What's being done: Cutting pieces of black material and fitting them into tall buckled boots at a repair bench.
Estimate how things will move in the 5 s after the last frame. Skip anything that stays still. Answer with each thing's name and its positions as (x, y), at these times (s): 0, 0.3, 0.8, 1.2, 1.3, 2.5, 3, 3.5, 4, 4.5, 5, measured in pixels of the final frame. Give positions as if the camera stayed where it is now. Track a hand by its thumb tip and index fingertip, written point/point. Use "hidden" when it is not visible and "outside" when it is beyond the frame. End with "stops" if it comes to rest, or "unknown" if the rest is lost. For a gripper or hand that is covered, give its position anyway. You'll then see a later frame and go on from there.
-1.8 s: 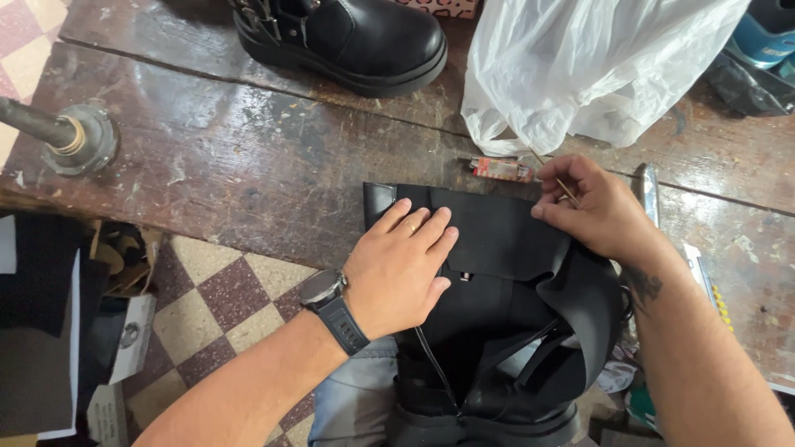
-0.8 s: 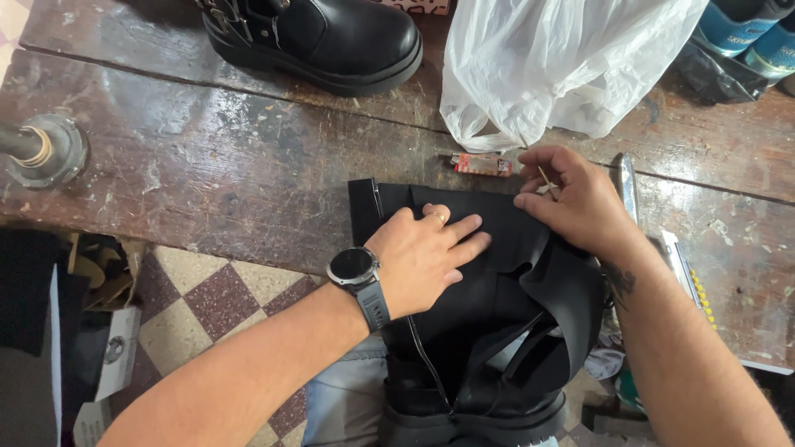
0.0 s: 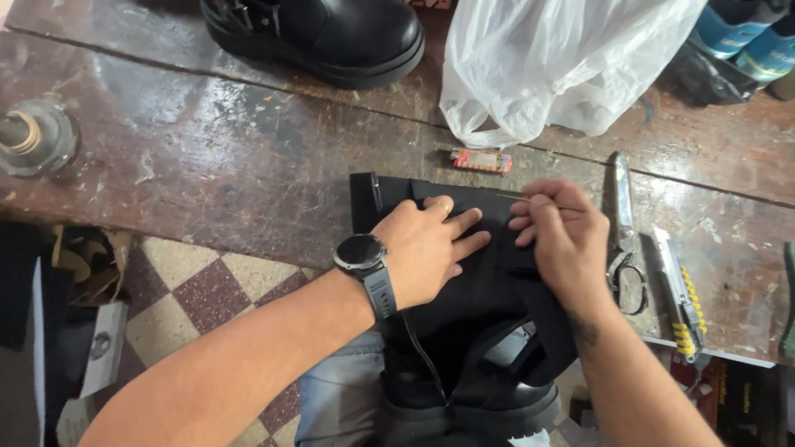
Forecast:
long black elastic strip: (528, 267) (524, 264) (520, 265) (518, 263) (517, 263) (515, 263) (513, 264) (513, 217) (513, 217) (510, 261) (511, 252)
thin gold marking pen refill: (544, 202) (548, 207) (547, 207) (547, 209) (544, 211) (532, 221) (518, 232) (517, 248) (514, 252) (518, 228) (560, 210)
left hand: (457, 268)/(487, 235) (454, 268)/(486, 234) (454, 268)/(481, 225) (452, 268)/(473, 229) (451, 265)/(470, 228) (452, 251)/(463, 229) (453, 252)/(464, 228) stops
right hand: (538, 197)/(524, 194) (532, 197)/(516, 195) (528, 198)/(513, 196) (529, 200)/(512, 200) (527, 203)/(510, 202) (524, 216)/(509, 217) (515, 222)/(500, 227) (508, 239)/(491, 249) (505, 245)/(490, 255) (518, 223)/(503, 227) (547, 192)/(530, 182)

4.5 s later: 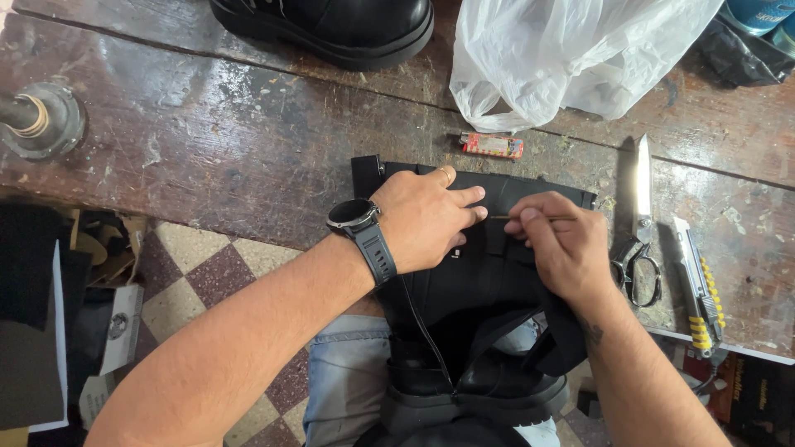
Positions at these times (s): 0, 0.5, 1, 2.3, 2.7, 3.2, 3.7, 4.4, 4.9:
tall black unzipped boot: (470, 308) (470, 308) (477, 320) outside (6, 23) stops
long black elastic strip: (519, 251) (520, 242) (510, 219) (659, 336) (638, 332) (555, 286) (484, 211) (496, 194) (499, 192)
thin gold marking pen refill: (528, 217) (573, 198) hidden outside outside (758, 228) (719, 202) (719, 213) (719, 213)
large black-handled scissors: (643, 227) (643, 227) (643, 227) (643, 227) (643, 227) (643, 227) (643, 227) (640, 226) (493, 356)
left hand: (461, 241)/(474, 215) (458, 242)/(476, 212) (427, 220)/(392, 170) outside outside (509, 267)/(509, 228) (388, 258)/(376, 204) (423, 223)/(393, 223) (431, 229)/(422, 178)
right hand: (528, 212)/(513, 216) (560, 180)/(542, 169) (518, 225)/(560, 175) (754, 326)/outside (720, 315)/(748, 250) (624, 243)/(632, 194) (685, 190)/(703, 163) (622, 269)/(641, 280) (504, 416)/(482, 394)

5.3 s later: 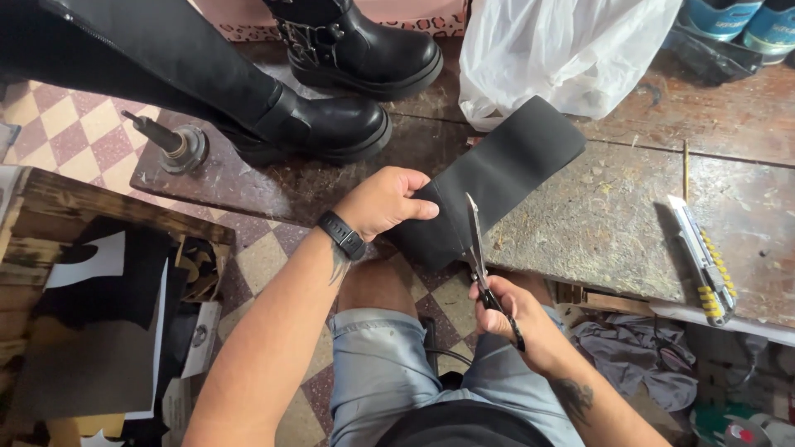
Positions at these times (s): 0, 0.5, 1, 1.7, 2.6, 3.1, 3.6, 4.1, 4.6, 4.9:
long black elastic strip: (497, 176) (497, 177) (499, 177) (498, 177) (493, 184) (492, 185) (484, 187) (492, 176) (503, 170) (498, 167)
cut black elastic pieces: hidden hidden hidden hidden hidden hidden hidden (419, 279) (509, 239) (514, 228)
large black-handled scissors: (481, 273) (471, 272) (467, 273) (466, 276) (462, 270) (463, 271) (455, 278) (485, 261) (590, 231) (582, 209)
left hand: (439, 211)/(440, 210) (437, 215)/(444, 209) (433, 218)/(441, 213) (430, 218)/(400, 209) (432, 226)/(449, 167) (430, 227)/(445, 164) (406, 242)/(418, 188) (419, 260)/(410, 226) (454, 204)/(453, 163) (448, 205)/(457, 167)
right hand: (481, 316)/(471, 303) (469, 312)/(465, 301) (463, 318)/(463, 304) (453, 319)/(470, 315) (448, 314)/(458, 300) (449, 318)/(465, 308) (451, 325)/(459, 314) (456, 313)/(469, 285) (545, 268)/(563, 252) (552, 252)/(566, 233)

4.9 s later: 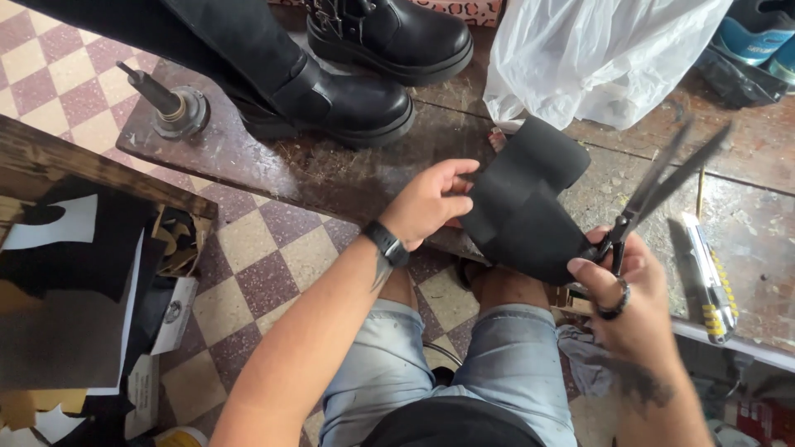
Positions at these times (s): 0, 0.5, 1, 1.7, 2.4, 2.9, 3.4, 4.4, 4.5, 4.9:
long black elastic strip: (524, 171) (526, 179) (540, 172) (543, 170) (530, 169) (528, 172) (528, 174) (510, 195) (508, 192) (503, 190)
cut black elastic pieces: (537, 236) (497, 220) (500, 194) (503, 194) (499, 215) (496, 218) (494, 218) (459, 217) (452, 212) (443, 202)
large black-handled scissors: (624, 226) (507, 163) (601, 204) (589, 209) (585, 205) (575, 207) (570, 204) (573, 224) (570, 239) (517, 290)
left hand: (469, 204)/(479, 166) (483, 221)/(481, 213) (478, 198)/(475, 192) (481, 207)/(479, 203) (457, 219)/(463, 183) (464, 237)/(462, 184) (476, 216)/(461, 184) (475, 205)/(461, 181) (454, 191)/(445, 176) (451, 183)/(452, 161)
right hand: (575, 264)/(590, 246) (509, 220)/(515, 176) (538, 221)/(570, 212) (524, 218)/(549, 219) (529, 230)/(556, 220) (523, 231)/(549, 216) (521, 234)/(544, 221) (518, 237)/(539, 229) (524, 275)/(531, 250) (514, 337)/(502, 325)

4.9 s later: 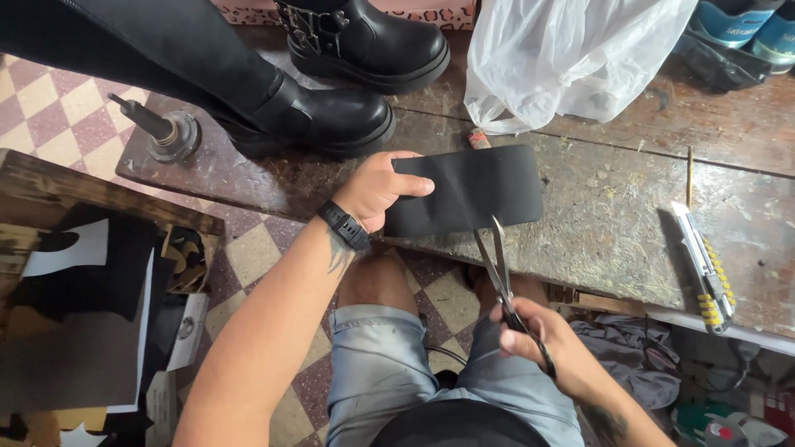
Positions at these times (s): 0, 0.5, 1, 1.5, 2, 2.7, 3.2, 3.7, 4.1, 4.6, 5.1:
long black elastic strip: (482, 189) (485, 200) (484, 201) (482, 201) (480, 200) (497, 209) (498, 209) (491, 195) (533, 164) (686, 140) (686, 140)
cut black elastic pieces: (425, 205) (427, 215) (425, 217) (423, 218) (421, 216) (432, 228) (433, 228) (419, 220) (431, 224) (442, 203) (474, 202)
large black-handled scissors: (503, 288) (481, 264) (480, 264) (477, 265) (475, 261) (479, 252) (478, 252) (564, 202) (569, 164) (589, 213) (602, 194)
left hand: (430, 186)/(432, 163) (437, 199)/(438, 176) (434, 200)/(435, 178) (431, 199)/(432, 177) (431, 197)/(431, 175) (440, 208)/(442, 190) (437, 206)/(440, 187) (413, 202)/(413, 174) (409, 220)/(403, 191) (418, 208)/(407, 168) (447, 227)/(423, 207)
right hand: (501, 335)/(491, 324) (472, 304)/(471, 289) (467, 311)/(470, 294) (467, 317)/(471, 302) (466, 315)/(472, 302) (465, 297)/(469, 279) (468, 301)/(473, 289) (509, 241)/(560, 211) (531, 192)/(581, 174) (585, 264)/(615, 213) (573, 226)/(594, 197)

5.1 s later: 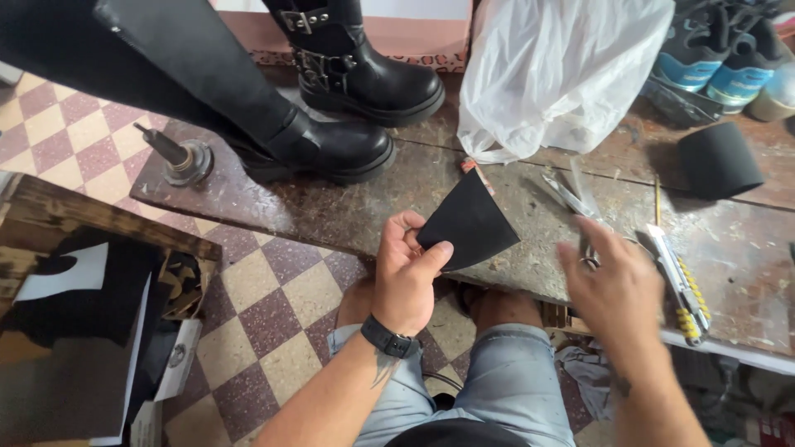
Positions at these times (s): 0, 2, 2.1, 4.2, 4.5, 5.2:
cut black elastic pieces: (470, 223) hidden hidden hidden hidden outside

